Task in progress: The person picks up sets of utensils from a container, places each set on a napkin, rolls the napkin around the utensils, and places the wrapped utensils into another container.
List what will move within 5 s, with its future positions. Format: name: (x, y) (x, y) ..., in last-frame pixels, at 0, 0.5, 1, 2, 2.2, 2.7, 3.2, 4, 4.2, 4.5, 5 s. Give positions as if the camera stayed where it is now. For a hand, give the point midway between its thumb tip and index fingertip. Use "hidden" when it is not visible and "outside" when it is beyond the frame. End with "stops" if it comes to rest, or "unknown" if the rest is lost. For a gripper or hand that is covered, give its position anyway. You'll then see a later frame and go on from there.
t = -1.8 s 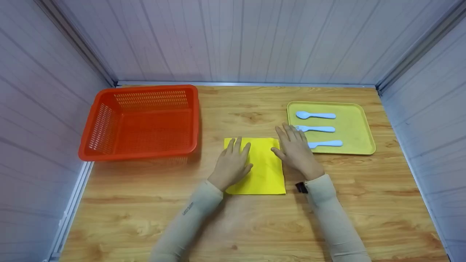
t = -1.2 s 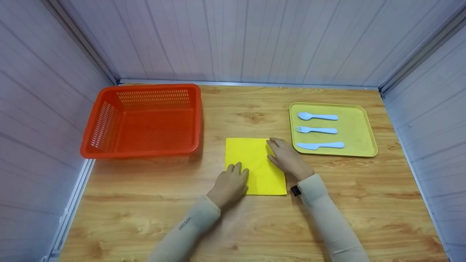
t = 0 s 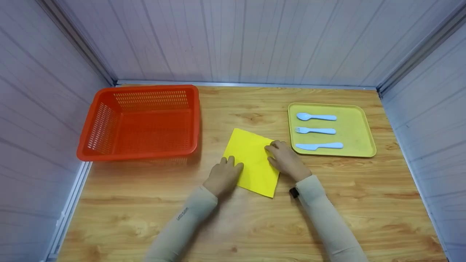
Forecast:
pale blue plastic knife: (320, 146) (320, 146) (320, 146) (320, 146) (320, 146) (320, 146) (319, 145) (320, 141) (318, 135) (307, 128) (275, 128)
left hand: (233, 169) (236, 160) (236, 156) (235, 156) (239, 154) (278, 154) (294, 155) (291, 156) (281, 155) (256, 156) (235, 156)
right hand: (264, 151) (266, 152) (266, 152) (266, 153) (270, 150) (310, 137) (319, 143) (319, 140) (316, 135) (306, 132) (272, 129)

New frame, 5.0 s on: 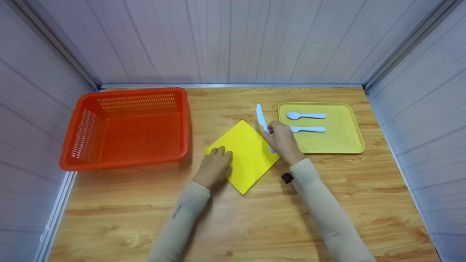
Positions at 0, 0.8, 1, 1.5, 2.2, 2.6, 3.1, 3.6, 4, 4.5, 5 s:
pale blue plastic knife: (266, 129) (240, 138) stops
left hand: (226, 159) (226, 161) (226, 161) (225, 160) (226, 161) (226, 160) (241, 157) (275, 154) (287, 157) (288, 157) (283, 157)
right hand: (263, 130) (239, 140) (238, 141) (236, 140) (236, 140) (239, 141) (264, 133) (291, 129) (300, 127) (300, 128) (295, 125)

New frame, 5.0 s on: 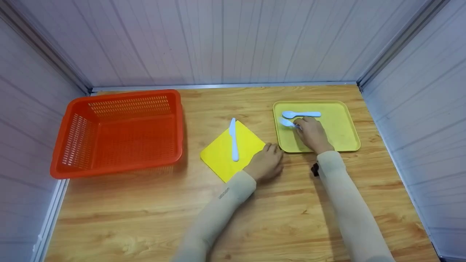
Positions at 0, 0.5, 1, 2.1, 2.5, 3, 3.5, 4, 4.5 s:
pale blue plastic fork: (296, 127) (271, 131) (246, 136) (240, 139) stops
left hand: (279, 157) (255, 158) (230, 154) (226, 159) (226, 159) (226, 159) (239, 154) (267, 150) (284, 154)
right hand: (291, 125) (266, 127) (244, 133) (237, 134) (237, 134) (238, 135) (245, 130) (285, 119) (298, 113)

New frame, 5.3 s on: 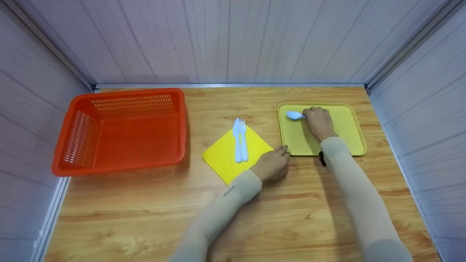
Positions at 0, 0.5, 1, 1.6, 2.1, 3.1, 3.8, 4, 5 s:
pale blue plastic spoon: (304, 116) (289, 116) (267, 129) (250, 139) stops
left hand: (286, 157) (257, 152) (233, 154) (228, 161) (227, 162) (226, 163) (221, 170) (221, 170) (221, 163)
right hand: (302, 114) (287, 115) (264, 125) (250, 134) (247, 135) (252, 142) (256, 172) (256, 171) (257, 164)

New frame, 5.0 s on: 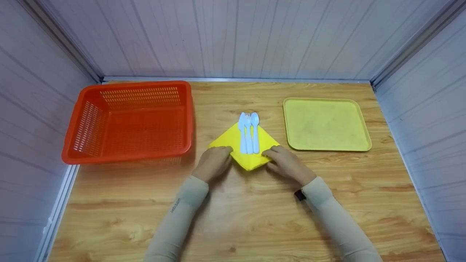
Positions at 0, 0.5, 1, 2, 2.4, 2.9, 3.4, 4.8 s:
left hand: (227, 155) (226, 150) (222, 144) (244, 151) (250, 152) stops
right hand: (262, 158) (266, 151) (265, 148) (256, 145) (257, 144) (259, 144) (263, 140) (263, 145)

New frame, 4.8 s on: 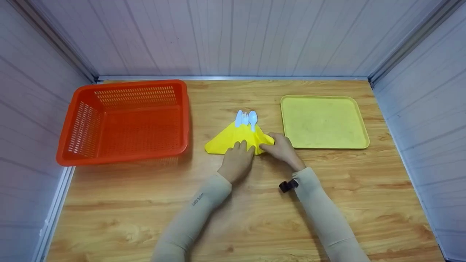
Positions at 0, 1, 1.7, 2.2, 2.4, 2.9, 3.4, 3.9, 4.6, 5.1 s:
left hand: (248, 151) (249, 152) (247, 155) (244, 156) (242, 158) (240, 156) (235, 157) (234, 157) (215, 147) (211, 141)
right hand: (260, 143) (252, 140) (250, 142) (250, 145) (248, 145) (246, 145) (244, 144) (238, 144) stops

